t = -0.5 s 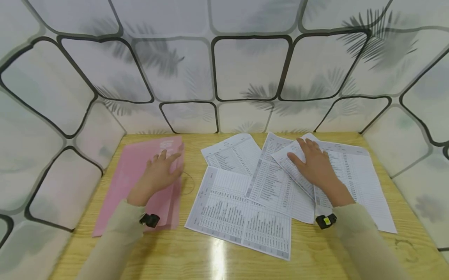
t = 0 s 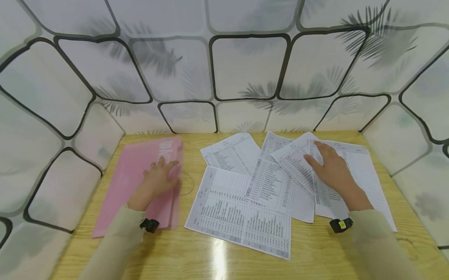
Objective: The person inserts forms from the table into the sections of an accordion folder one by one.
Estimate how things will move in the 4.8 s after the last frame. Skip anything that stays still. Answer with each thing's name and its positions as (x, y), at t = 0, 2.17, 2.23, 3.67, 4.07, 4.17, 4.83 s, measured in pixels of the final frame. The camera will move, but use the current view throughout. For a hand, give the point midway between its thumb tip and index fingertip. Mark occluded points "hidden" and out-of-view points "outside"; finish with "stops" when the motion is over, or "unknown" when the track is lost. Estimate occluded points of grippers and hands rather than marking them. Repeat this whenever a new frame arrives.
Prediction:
pink accordion folder: (139, 185) (148, 187) stops
white printed form: (356, 176) (356, 176) (356, 176) (348, 181) (346, 178) (346, 177) (342, 168)
left hand: (179, 169) (164, 164) (163, 164) (149, 155) stops
right hand: (310, 148) (376, 174) stops

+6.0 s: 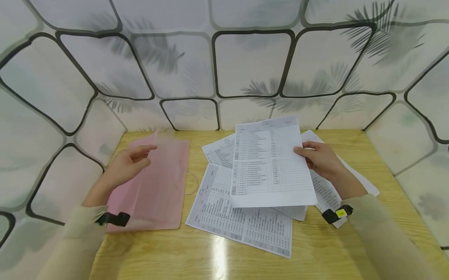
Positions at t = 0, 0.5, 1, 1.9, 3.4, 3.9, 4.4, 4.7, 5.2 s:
pink accordion folder: (150, 184) (151, 183) (149, 184) (142, 184) (138, 185) stops
white printed form: (270, 162) (239, 161) (216, 161) (190, 164) (173, 171) (169, 171) stops
right hand: (294, 148) (264, 145) (243, 143) (217, 146) (194, 155) (192, 156) stops

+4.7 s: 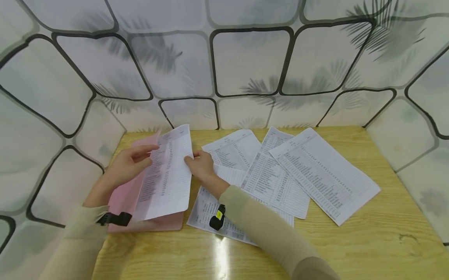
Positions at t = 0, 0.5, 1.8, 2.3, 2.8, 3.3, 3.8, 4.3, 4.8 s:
white printed form: (166, 173) (167, 171) (159, 172) stops
right hand: (188, 158) (189, 156) (174, 163) (168, 165) (166, 166) (166, 166) (171, 164) (192, 159) (219, 151)

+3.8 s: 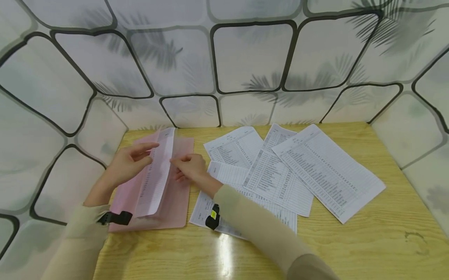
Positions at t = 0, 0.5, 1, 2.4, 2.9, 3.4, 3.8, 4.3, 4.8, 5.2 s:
white printed form: (328, 171) (328, 171) (328, 171) (328, 171) (328, 171) (328, 171) (325, 171) (322, 167) stops
right hand: (173, 162) (194, 157) (221, 149) (336, 146) (359, 154) (365, 158) (363, 160) (360, 169) (356, 166) (350, 171)

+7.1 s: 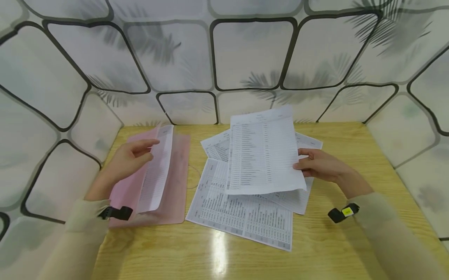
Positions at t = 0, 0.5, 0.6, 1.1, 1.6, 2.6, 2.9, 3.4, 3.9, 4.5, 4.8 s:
white printed form: (264, 152) (241, 157) (235, 157) (218, 162) (205, 163) (194, 163) (191, 167) (186, 167) (182, 170) stops
right hand: (291, 161) (267, 162) (263, 163) (246, 166) (234, 165) (218, 167) (217, 170) (209, 172) (197, 177) (189, 176) (192, 169)

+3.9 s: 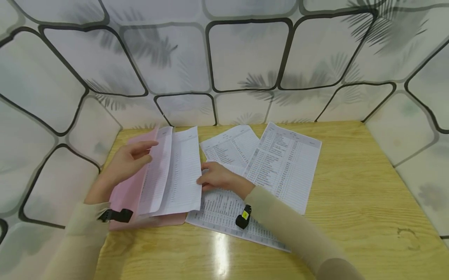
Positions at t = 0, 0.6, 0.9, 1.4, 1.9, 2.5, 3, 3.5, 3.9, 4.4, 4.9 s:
white printed form: (181, 173) (178, 173) (178, 173) (175, 173) (173, 173) stops
right hand: (196, 179) (188, 178) (191, 171) (186, 172) (181, 174) (177, 176) (174, 176) (174, 175) (193, 168) (237, 158) (279, 157)

